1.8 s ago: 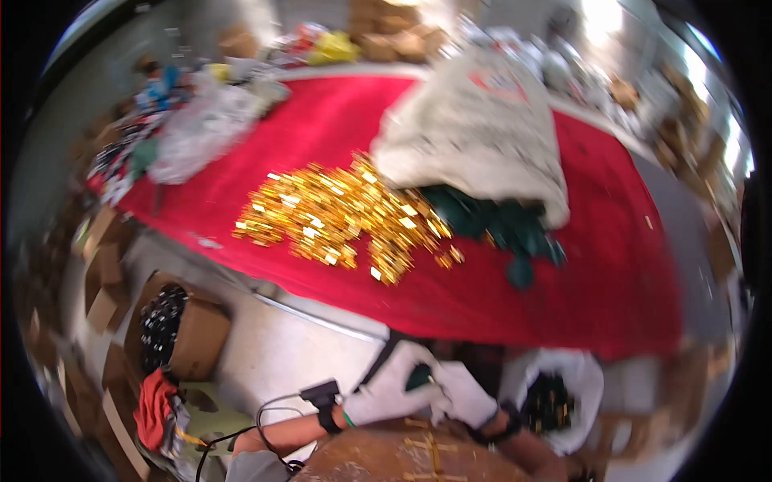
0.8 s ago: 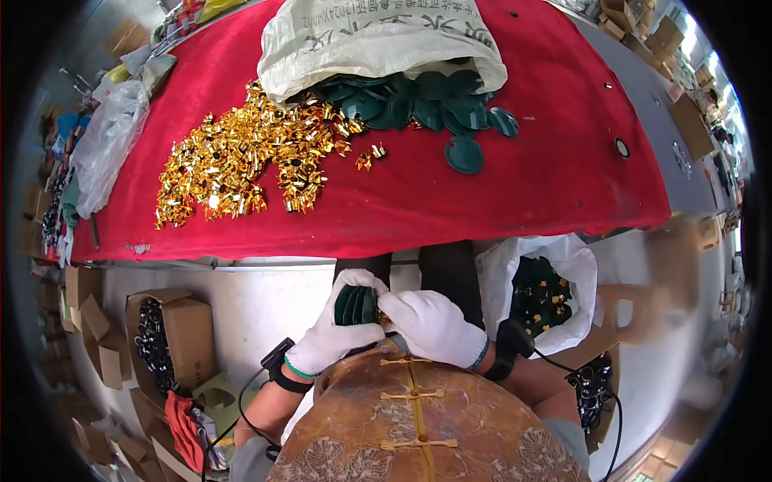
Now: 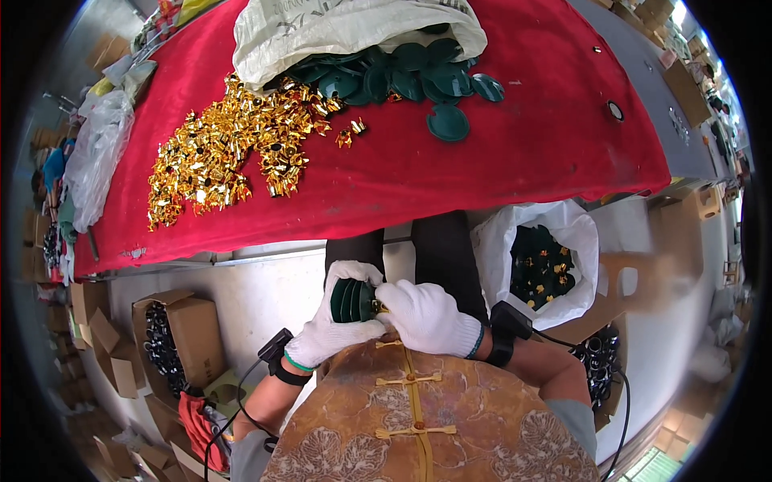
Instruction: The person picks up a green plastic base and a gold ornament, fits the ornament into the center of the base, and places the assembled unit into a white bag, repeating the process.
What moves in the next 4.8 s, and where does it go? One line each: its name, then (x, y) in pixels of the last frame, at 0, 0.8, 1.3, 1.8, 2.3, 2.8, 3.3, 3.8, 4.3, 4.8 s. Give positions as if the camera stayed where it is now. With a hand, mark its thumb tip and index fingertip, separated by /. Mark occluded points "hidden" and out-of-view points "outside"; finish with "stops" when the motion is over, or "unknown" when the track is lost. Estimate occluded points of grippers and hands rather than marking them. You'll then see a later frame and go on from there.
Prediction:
stack of green plastic bases: (350, 300) (362, 319) (354, 309) (370, 283) (361, 289) (346, 268) (368, 281) (386, 294) (368, 289) (367, 285)
gold ornament: (379, 306) (386, 300) (379, 304) (462, 272) hidden hidden hidden hidden hidden hidden
gold ornament: (358, 127) (358, 127) (358, 127) (358, 127) (358, 127) (378, 215) (393, 268) (399, 280) (391, 292) (388, 289)
green plastic base: hidden hidden (372, 307) (451, 277) hidden hidden hidden hidden hidden hidden
left hand: (381, 330)/(365, 275) (387, 331)/(375, 297) (386, 333)/(367, 287) (394, 302)/(380, 267) (371, 290)/(372, 267) (382, 307)/(350, 236) (416, 312)/(374, 248) (414, 316)/(391, 266) (396, 319)/(381, 263) (394, 322)/(379, 275)
right hand: (379, 314)/(380, 293) (382, 302)/(383, 309) (377, 315)/(384, 299) (466, 277)/(463, 279) (381, 150)/(374, 127) (391, 224)/(387, 215) (401, 280)/(400, 272) (404, 284)/(405, 287) (397, 301)/(388, 280) (387, 298)/(393, 281)

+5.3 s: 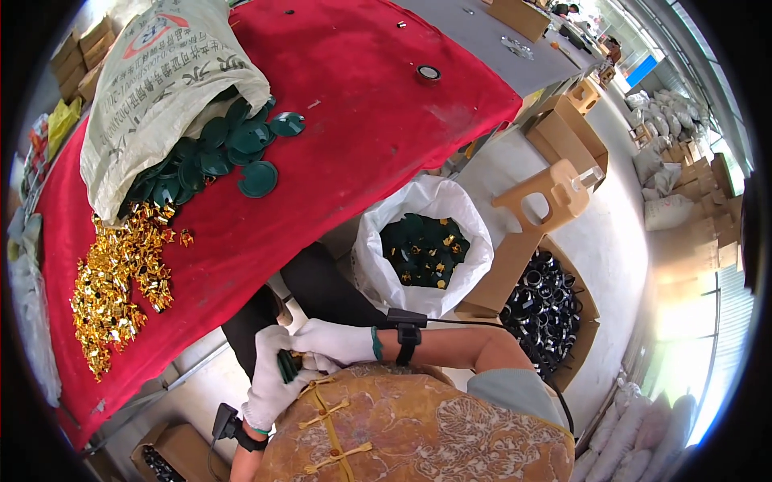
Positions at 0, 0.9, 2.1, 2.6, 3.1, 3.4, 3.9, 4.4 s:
stack of green plastic bases: (287, 365) (261, 355) (255, 353) (271, 361) (289, 368) (266, 362) (280, 368) (283, 371)
gold ornament: (297, 357) hidden (264, 348) (279, 350) (291, 354) (281, 355) (285, 360) (286, 365)
left hand: (304, 371)/(288, 343) (283, 364)/(269, 342) (293, 360)/(253, 335) (297, 364)/(266, 339) (294, 364)/(275, 343) (297, 372)/(262, 341) (297, 367)/(273, 346) (301, 370)/(273, 347)
right hand: (286, 343)/(293, 351) (296, 364)/(285, 345) (283, 353)/(262, 333) (280, 341)/(293, 348) (297, 359)/(300, 356) (297, 366)/(280, 345) (285, 356)/(292, 354) (285, 359)/(289, 358)

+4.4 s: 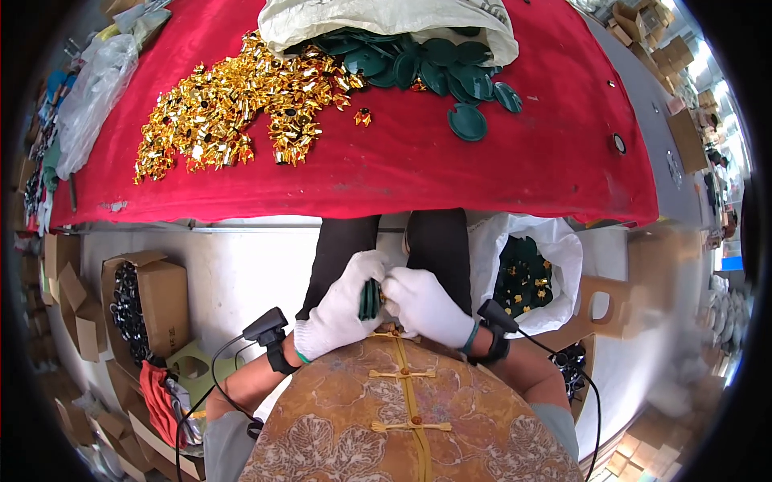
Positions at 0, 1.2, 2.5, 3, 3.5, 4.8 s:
stack of green plastic bases: (369, 300) (358, 291) (360, 291) (361, 290) (358, 276) (362, 260)
gold ornament: (382, 298) (378, 298) (381, 298) (383, 283) (461, 275) hidden
green plastic base: hidden hidden hidden (371, 289) (446, 272) hidden
left hand: (384, 309)/(383, 274) (386, 320)/(377, 273) (387, 322)/(378, 275) (381, 305)/(373, 267) (389, 307)/(378, 254) (384, 281)/(377, 247)
right hand: (379, 291)/(384, 293) (382, 309)/(378, 290) (381, 310)/(377, 281) (379, 287)/(383, 286) (461, 286)/(468, 273) (487, 91)/(490, 87)

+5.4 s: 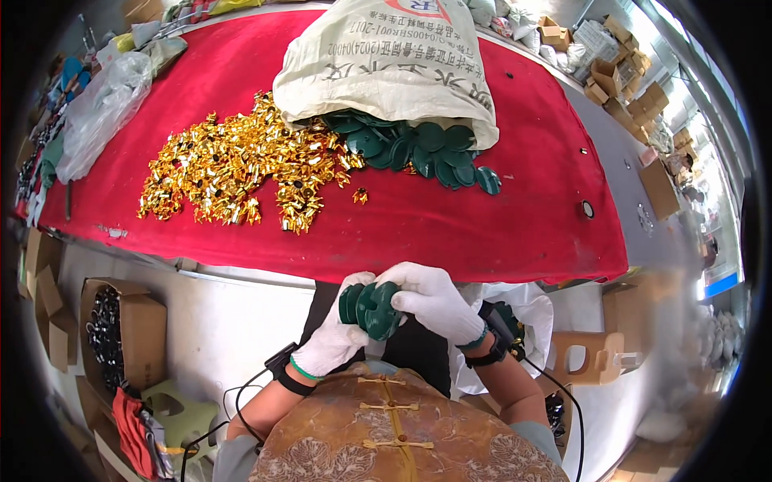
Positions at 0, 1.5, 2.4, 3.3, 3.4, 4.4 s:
stack of green plastic bases: (352, 305) (326, 317) (343, 335) (340, 331) (339, 331) (348, 343)
gold ornament: (359, 195) (352, 307) (364, 330) (362, 334) (361, 334) (370, 345)
left hand: (370, 338)/(373, 277) (363, 350)/(332, 290) (382, 363)/(348, 307) (372, 359)/(349, 310) (371, 360)/(350, 310) (375, 376)/(363, 326)
right hand: (394, 300)/(378, 286) (361, 296)/(348, 294) (370, 324)/(360, 316) (371, 339)/(360, 319) (373, 341)/(360, 320) (366, 357)/(365, 339)

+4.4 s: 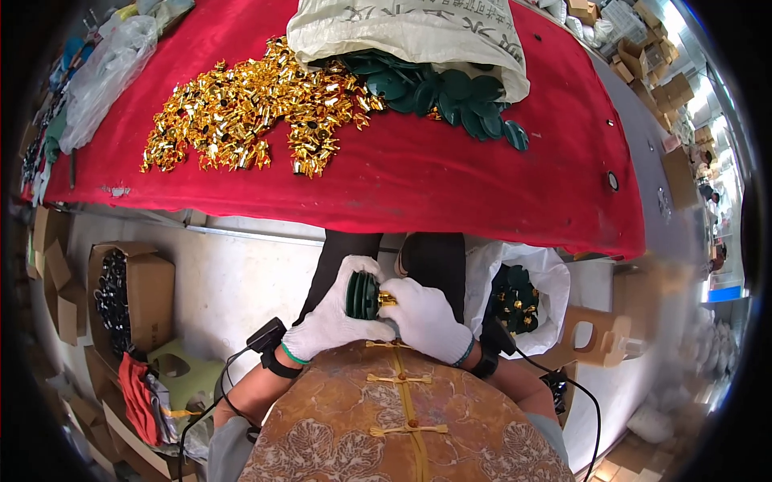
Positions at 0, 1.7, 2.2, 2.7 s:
left hand: (389, 334)/(379, 277) (369, 325)/(381, 286) (380, 316)/(377, 275) (380, 314)/(380, 277)
right hand: (380, 312)/(380, 292) (370, 310)/(372, 291) (376, 292)/(378, 291) (374, 284)/(373, 301)

